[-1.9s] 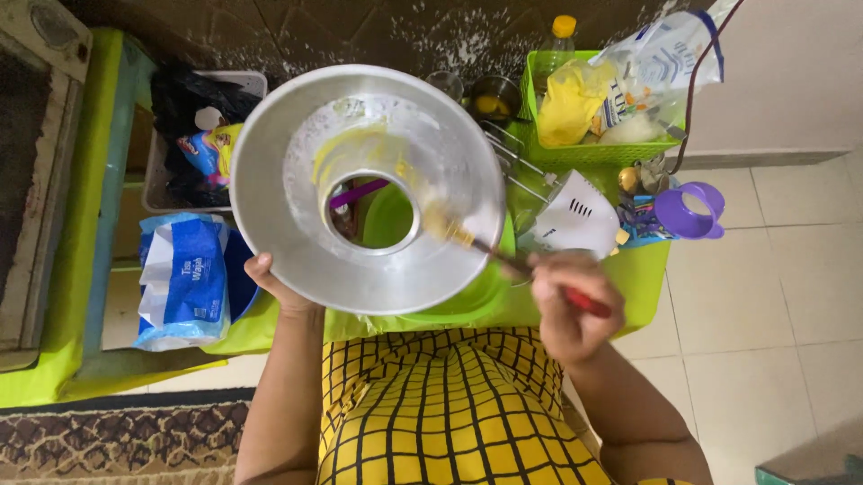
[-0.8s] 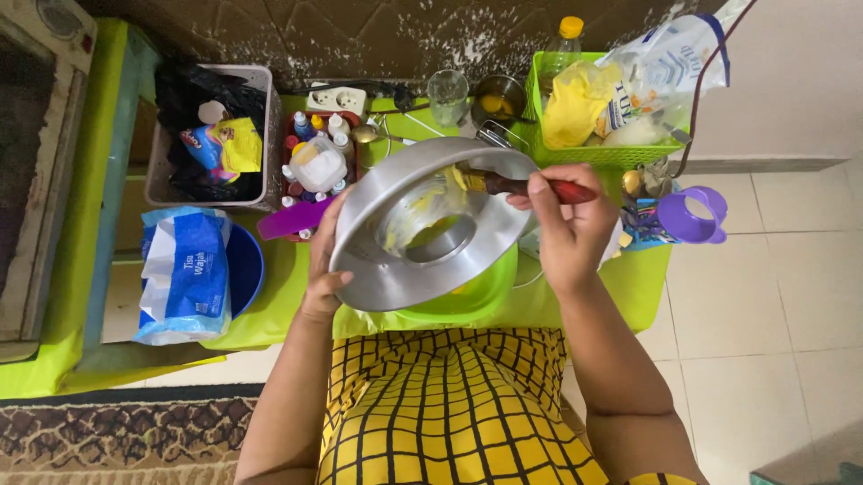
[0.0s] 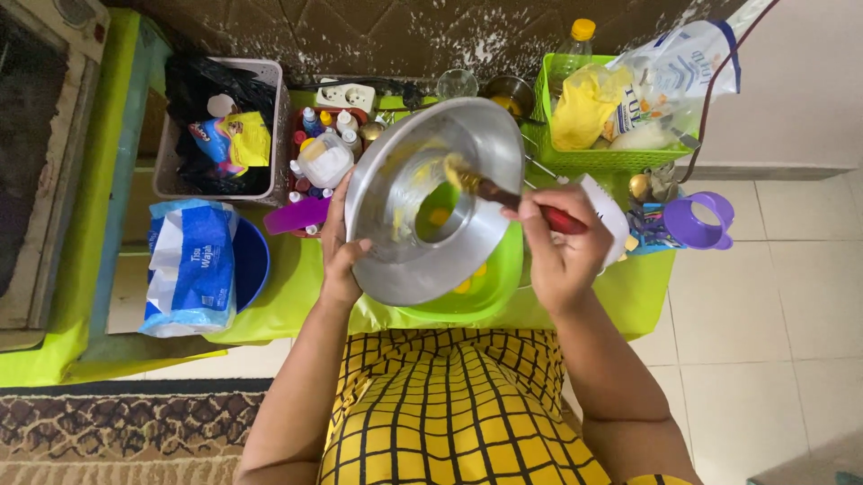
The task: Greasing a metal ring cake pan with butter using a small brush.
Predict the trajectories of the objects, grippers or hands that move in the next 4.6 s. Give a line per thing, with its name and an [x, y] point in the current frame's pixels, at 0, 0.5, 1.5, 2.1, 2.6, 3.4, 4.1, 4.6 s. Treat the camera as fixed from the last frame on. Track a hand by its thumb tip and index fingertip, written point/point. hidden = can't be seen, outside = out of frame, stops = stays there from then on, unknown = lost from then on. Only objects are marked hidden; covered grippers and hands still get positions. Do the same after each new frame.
metal ring cake pan: [434, 202] [440, 196] [420, 189] [386, 176] [397, 169] [395, 185] [400, 209] [405, 212]
small red-handled brush: [512, 201] [456, 236] [434, 278] [476, 248] [432, 277] [496, 236] [512, 215] [512, 216]
left hand: [365, 246]/[349, 167] [387, 230]/[363, 159] [335, 186]/[347, 171] [274, 189]/[306, 171] [287, 213]/[317, 186] [279, 230]/[308, 191] [287, 262]/[308, 210] [300, 264]/[317, 207]
right hand: [521, 210]/[514, 211] [453, 234]/[449, 233] [450, 318]/[445, 320] [493, 296]/[489, 292] [449, 303]/[447, 299] [507, 273]/[503, 265] [515, 214]/[512, 219] [522, 234]/[513, 234]

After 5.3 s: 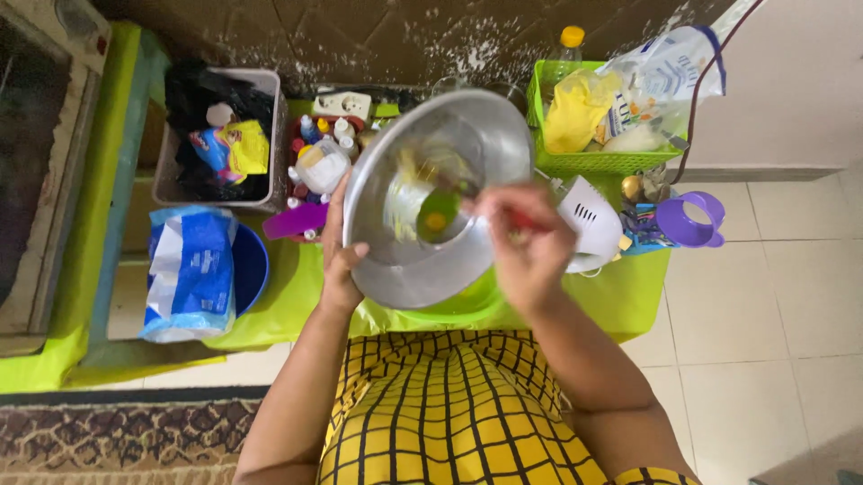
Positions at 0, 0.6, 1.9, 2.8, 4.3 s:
metal ring cake pan: [437, 201] [455, 202] [392, 163] [393, 179] [392, 187]
small red-handled brush: [483, 202] [418, 253] [442, 252] [475, 240] [472, 252]
left hand: [367, 254]/[355, 172] [355, 233]/[368, 198] [286, 226]/[312, 191] [320, 255]/[316, 207] [290, 246]/[310, 194]
right hand: [476, 201]/[472, 202] [422, 259]/[423, 259] [485, 260]/[481, 256] [482, 241]/[480, 240] [486, 273]/[474, 268]

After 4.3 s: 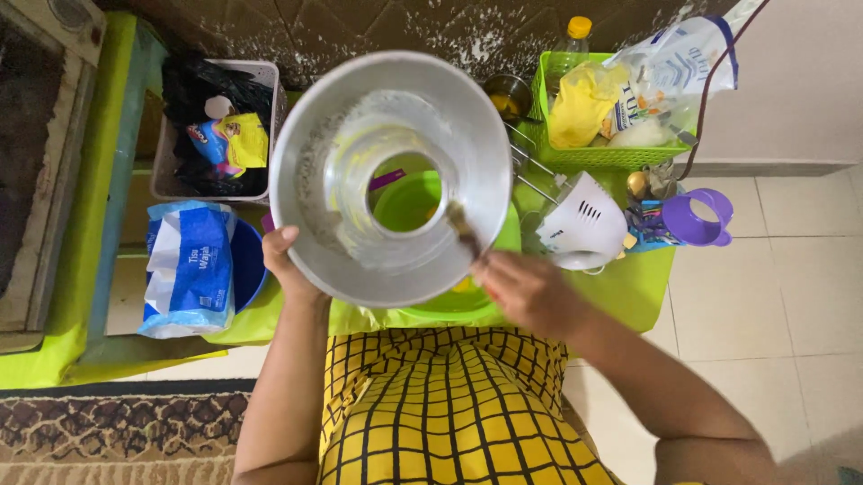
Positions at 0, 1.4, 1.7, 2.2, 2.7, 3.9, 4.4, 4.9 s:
metal ring cake pan: [391, 181] [423, 181] [411, 171] [390, 176] [392, 174] [419, 196] [408, 200] [454, 210]
small red-handled brush: [472, 247] [437, 276] [419, 264] [467, 255] [510, 234] [522, 217] [496, 222] [450, 212]
left hand: [287, 241]/[308, 188] [391, 256]/[342, 161] [341, 222]/[318, 166] [289, 205]/[317, 184] [276, 210]/[307, 180] [312, 253]/[326, 191] [297, 246]/[319, 198] [375, 249]/[378, 172]
right hand: [487, 268]/[474, 262] [457, 266]/[430, 273] [437, 296]/[428, 296] [477, 303]/[475, 301] [522, 249]/[517, 245] [521, 221]/[519, 218] [506, 245]/[499, 248] [449, 218]/[444, 212]

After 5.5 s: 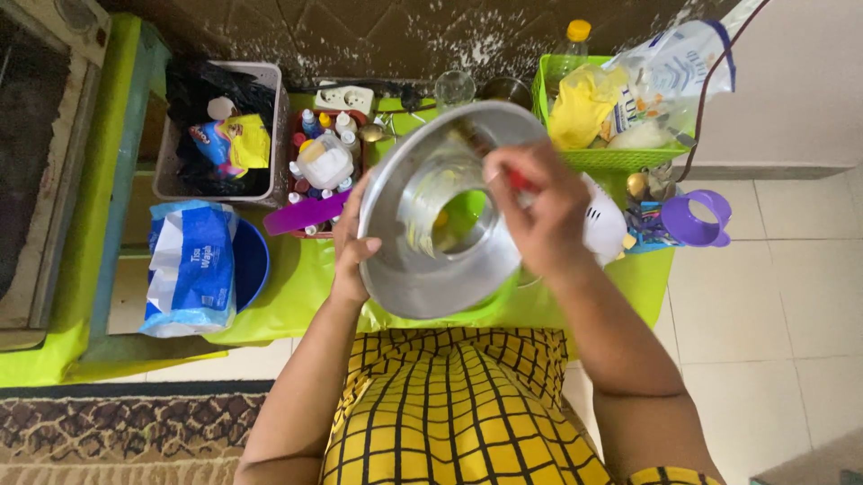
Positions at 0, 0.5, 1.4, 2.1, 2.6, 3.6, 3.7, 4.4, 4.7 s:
metal ring cake pan: [450, 210] [434, 196] [404, 189] [423, 188] [465, 217] [377, 149] [365, 150] [231, 117] [231, 118]
small red-handled brush: [495, 162] [428, 251] [517, 237] [508, 222] [486, 194] [530, 189] [504, 179] [315, 113] [311, 108]
left hand: [372, 244]/[369, 166] [359, 209]/[348, 160] [288, 213]/[318, 186] [313, 234]/[334, 182] [384, 259]/[379, 178] [301, 203]/[316, 177] [307, 205]/[321, 180] [222, 177]/[232, 171] [220, 176]/[232, 174]
right hand: [489, 175]/[485, 170] [439, 293]/[431, 291] [526, 253]/[524, 249] [509, 247]/[503, 241] [482, 209]/[481, 207] [570, 198]/[568, 191] [532, 186]/[530, 177] [331, 120]/[323, 104] [328, 112]/[322, 100]

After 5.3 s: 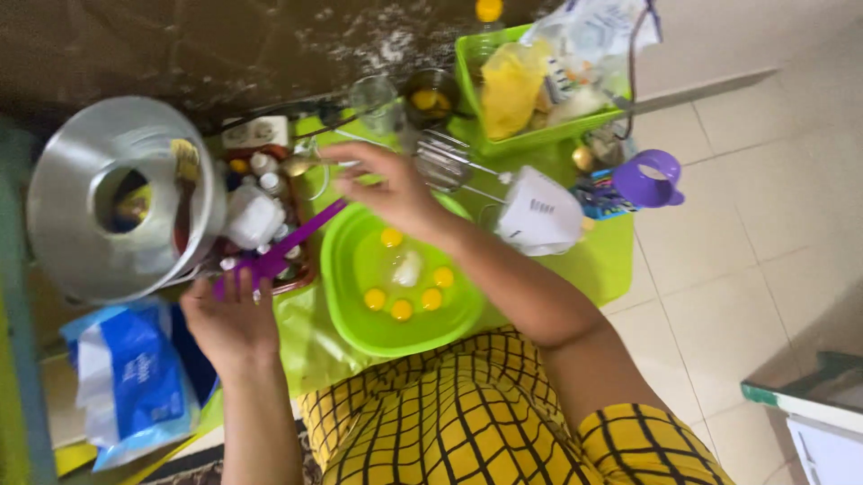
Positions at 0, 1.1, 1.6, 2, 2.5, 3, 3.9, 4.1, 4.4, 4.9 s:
white-handled spoon: [330, 163] [330, 163] [330, 163] [330, 163] [330, 163] [338, 163] hidden hidden hidden [532, 50]
clear plastic bag of yellow butter: [512, 88] [512, 88] [495, 98] [502, 101] [509, 82] [509, 82] [498, 88] [495, 93] stops
left hand: [197, 277]/[200, 267] [375, 119]/[372, 107] [463, 93]/[459, 82] [459, 94]/[455, 82] [290, 163]/[271, 139] [256, 297]/[241, 278] [470, 113]/[455, 81] [480, 97]/[463, 76] [471, 82]/[477, 78] [477, 103]/[479, 83]
right hand: [342, 182]/[327, 145] [532, 80]/[526, 71] [512, 74]/[514, 70] [524, 99]/[526, 103] [421, 108]/[422, 111] [352, 171]/[356, 172] [570, 38]/[569, 39] [551, 39]/[550, 41] [528, 43]/[534, 49] [539, 37]/[551, 49]

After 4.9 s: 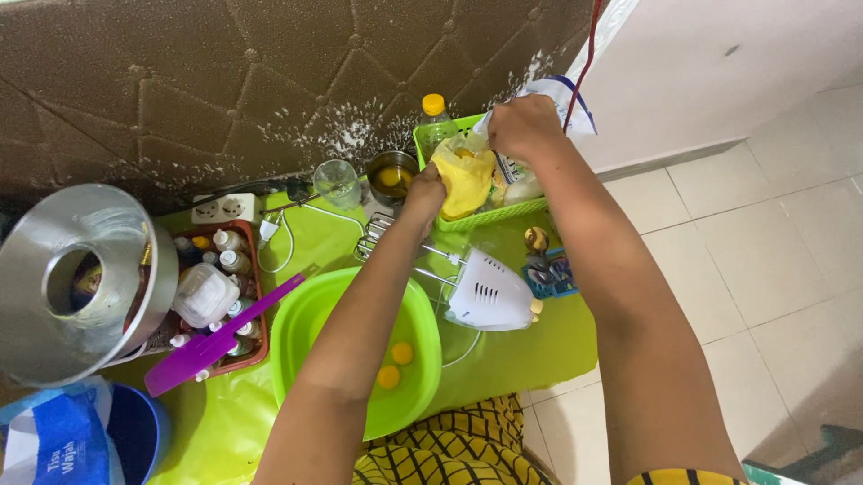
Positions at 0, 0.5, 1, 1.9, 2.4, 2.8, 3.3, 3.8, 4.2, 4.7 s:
small red-handled brush: [142, 284] [142, 284] [142, 284] [142, 284] [171, 259] [88, 234] [228, 270] [228, 365] [234, 361] [365, 254]
white-handled spoon: [485, 143] [486, 147] [409, 167] [91, 437] [89, 435] [69, 421] [142, 372] [173, 365] [175, 373] [194, 329]
clear plastic bag of yellow butter: [462, 176] [462, 176] [452, 162] stops
left hand: [438, 186]/[442, 166] [442, 201]/[429, 164] [407, 193]/[424, 183] [119, 431]/[143, 404] [119, 429]/[143, 403] [99, 419]/[124, 394] [159, 374]/[184, 359] [190, 373]/[213, 358] [198, 378]/[220, 360] [218, 348]/[234, 338]
right hand: [492, 131]/[504, 140] [496, 141]/[498, 147] [445, 177]/[437, 158] [201, 229]/[185, 216] [144, 303]/[164, 308] [94, 243]/[83, 225] [241, 300]/[249, 270] [237, 392]/[221, 395] [240, 387]/[226, 391] [380, 289]/[378, 283]

